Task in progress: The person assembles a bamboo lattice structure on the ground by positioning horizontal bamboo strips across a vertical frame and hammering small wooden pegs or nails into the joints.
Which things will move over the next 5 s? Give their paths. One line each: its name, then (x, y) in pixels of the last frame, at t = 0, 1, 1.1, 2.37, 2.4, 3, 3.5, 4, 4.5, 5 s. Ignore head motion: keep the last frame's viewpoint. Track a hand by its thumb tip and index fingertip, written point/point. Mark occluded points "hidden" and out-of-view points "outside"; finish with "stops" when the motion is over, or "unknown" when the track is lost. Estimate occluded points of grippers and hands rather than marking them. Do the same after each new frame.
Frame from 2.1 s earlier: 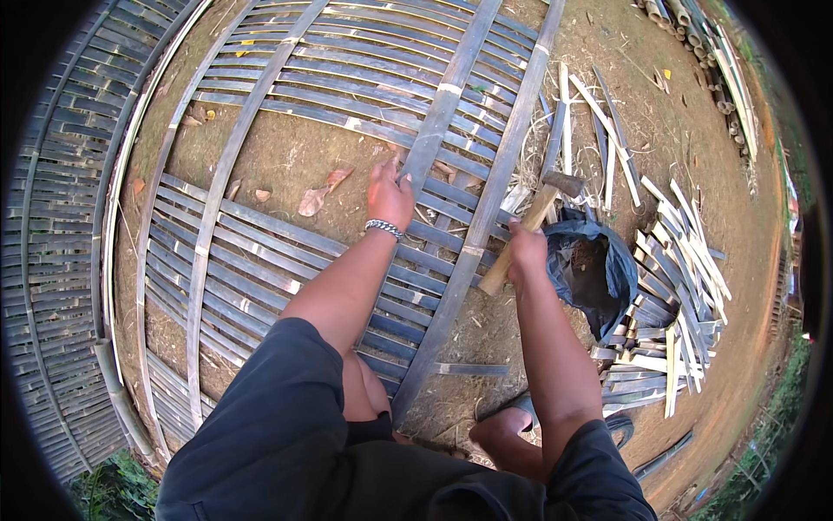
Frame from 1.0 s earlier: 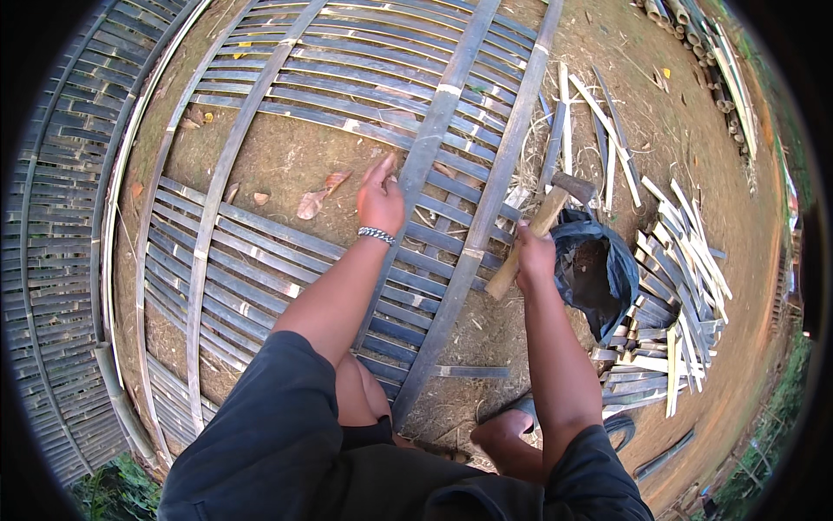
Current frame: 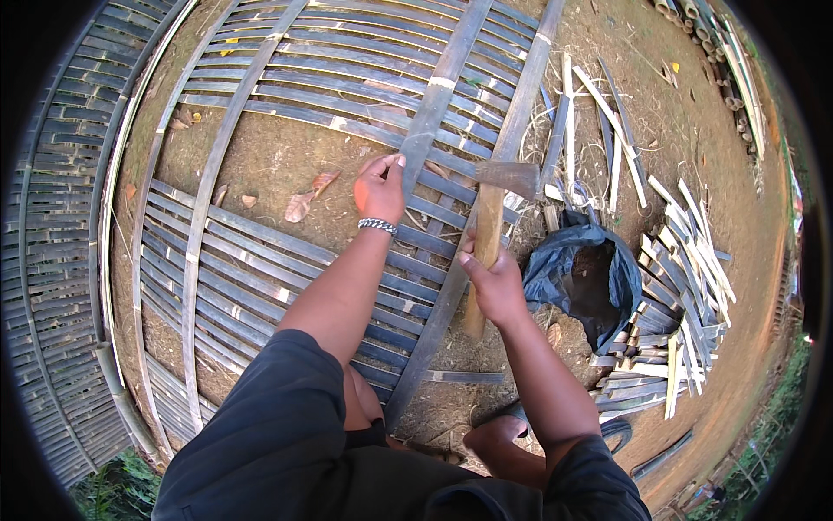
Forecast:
hatchet with wooden handle: (491, 215) (439, 183) (429, 174) (447, 171) (445, 172) (442, 179) (490, 168) (460, 166) (450, 174) (544, 186)
left hand: (400, 159)/(398, 157) (399, 166)/(396, 164) (403, 168)/(401, 167) (400, 188)/(375, 173) (401, 190)/(376, 173) unknown
right hand: (461, 258)/(465, 250) (450, 231)/(459, 208) (446, 215)/(452, 188) (465, 210)/(462, 176) (466, 210)/(462, 176) (478, 210)/(460, 180) (469, 200)/(455, 172) (466, 206)/(458, 179) (469, 207)/(462, 182) (516, 205)/(531, 206)

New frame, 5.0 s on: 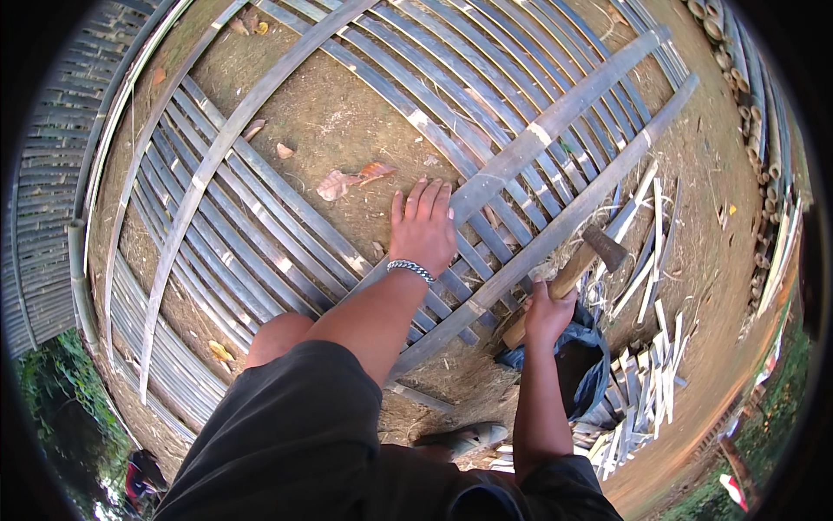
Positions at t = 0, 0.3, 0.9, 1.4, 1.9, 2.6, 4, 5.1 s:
hatchet with wooden handle: (573, 271) (563, 283) (563, 277) (562, 279) (562, 280) (575, 286) (499, 219) (495, 217)
left hand: (448, 216)/(445, 185) (450, 214)/(455, 185) (450, 212)/(449, 189) (451, 213)/(452, 193) (450, 214)/(453, 194) (479, 278)/(493, 247) (476, 275)/(485, 244) (476, 278)/(484, 243)
right hand: (540, 275)/(552, 281) (526, 284)/(540, 292) (529, 280)/(543, 285) (528, 287)/(540, 292) (530, 288)/(540, 293) (542, 293)/(550, 297) (507, 258)/(511, 243) (507, 259)/(515, 239)

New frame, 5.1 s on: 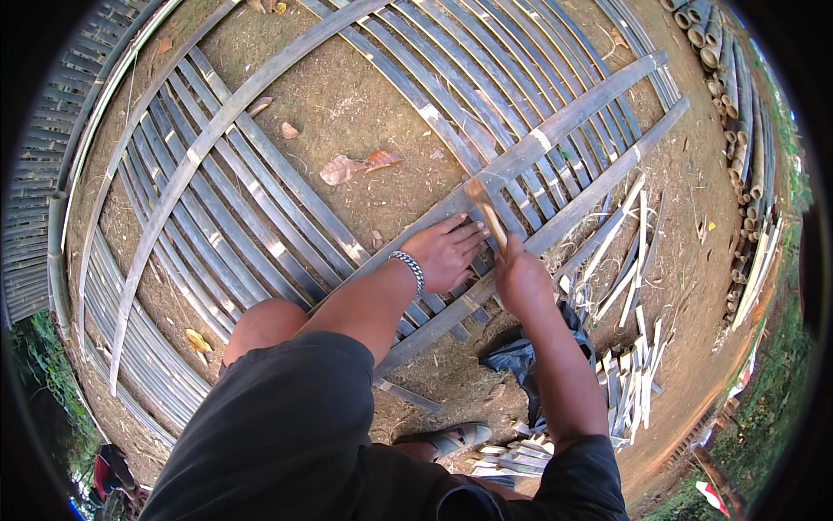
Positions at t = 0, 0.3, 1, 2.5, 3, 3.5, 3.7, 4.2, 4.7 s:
hatchet with wooden handle: (489, 216) (521, 229) (553, 246) (478, 236) (456, 257) (428, 282) (486, 339) (485, 451) (480, 450)
left hand: (467, 275)/(476, 242) (467, 275)/(476, 242) (467, 275)/(477, 242) (415, 243)/(417, 224) (372, 226)/(377, 206) (352, 206)/(357, 194) (406, 203)/(407, 189) (450, 171)/(445, 167) (455, 168)/(444, 147)
right hand: (500, 258)/(507, 238) (505, 249)/(517, 227) (509, 247)/(524, 228) (473, 276)/(487, 255) (452, 297)/(464, 276) (433, 318)/(444, 296) (481, 370)/(494, 351) (471, 470)/(482, 461) (465, 468)/(474, 461)

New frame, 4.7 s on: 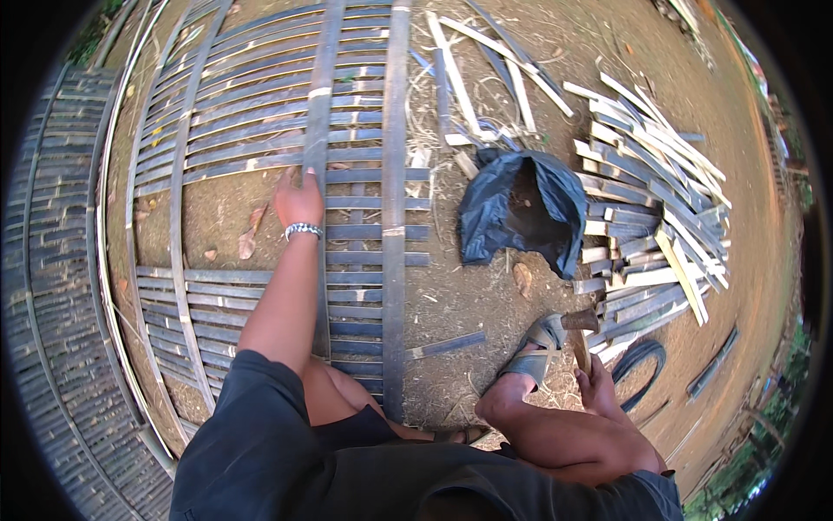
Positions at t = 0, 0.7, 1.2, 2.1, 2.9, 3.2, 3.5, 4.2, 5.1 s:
hatchet with wooden handle: (579, 344) (586, 361) (585, 353) (571, 352) (567, 348) (568, 350) (568, 351) (570, 351) (445, 183)
small metal nail: hidden hidden hidden hidden hidden (408, 229) (394, 212) (399, 176) (397, 185)
left hand: (307, 171)/(292, 168) (518, 198)/(516, 198) (539, 216)/(534, 212) (448, 291)/(447, 282) (445, 276)/(443, 271) (410, 233)/(406, 229) (393, 214)/(389, 214) (398, 179)/(395, 178) (398, 194)/(397, 190)
right hand: (577, 372)/(583, 358) (579, 387)/(582, 377) (579, 380)/(581, 372) (570, 381)/(575, 367) (566, 379)/(571, 363) (566, 381)/(572, 363) (568, 382)/(573, 366) (569, 381)/(575, 367) (434, 215)/(438, 205)

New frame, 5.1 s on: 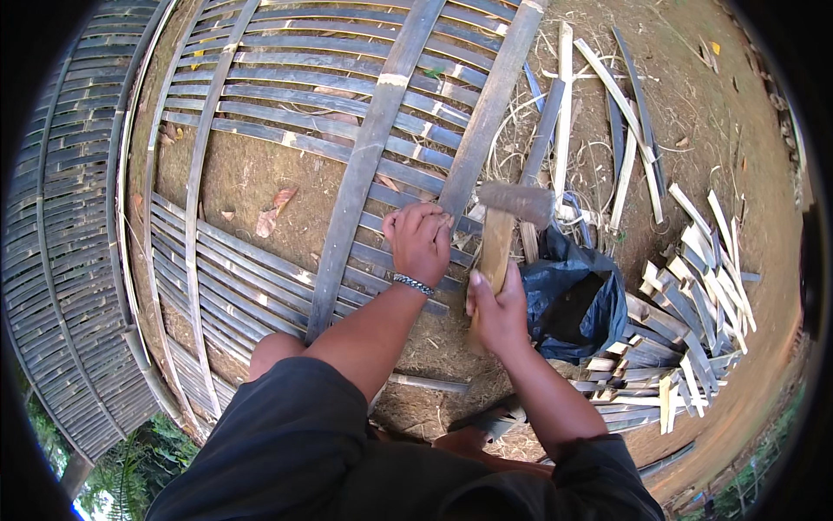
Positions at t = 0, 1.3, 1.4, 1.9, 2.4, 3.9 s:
hatchet with wooden handle: (498, 241) (493, 261) (489, 262) (494, 259) (486, 253) (501, 261)
left hand: (444, 225)/(444, 221) (448, 226)/(445, 222) (448, 227)/(446, 221) (448, 225)/(446, 222) (448, 227)/(446, 222) (435, 226)/(431, 201)
right hand: (471, 274)/(481, 258) (487, 293)/(500, 272) (485, 294)/(498, 267) (491, 292)/(503, 266) (496, 288)/(500, 253) (499, 287)/(503, 254)

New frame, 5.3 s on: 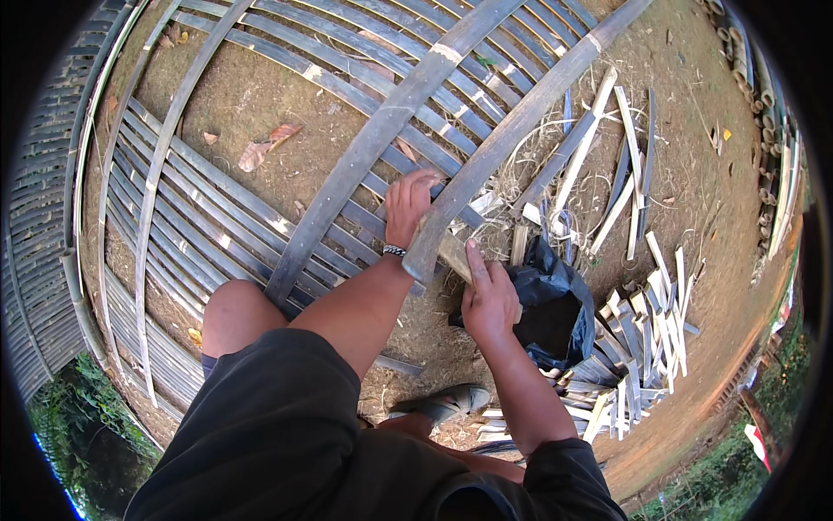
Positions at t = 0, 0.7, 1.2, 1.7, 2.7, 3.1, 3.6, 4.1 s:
hatchet with wooden handle: (452, 254) (501, 268) (525, 313) (475, 235) (475, 231) (577, 336) (586, 315) (596, 334)
right hand: (474, 285)/(471, 240) (482, 282)/(499, 249) (476, 283)/(489, 262) (475, 274)/(487, 254) (478, 265)/(493, 249) (545, 365)/(558, 344) (562, 346)/(571, 330) (557, 351)/(588, 346)

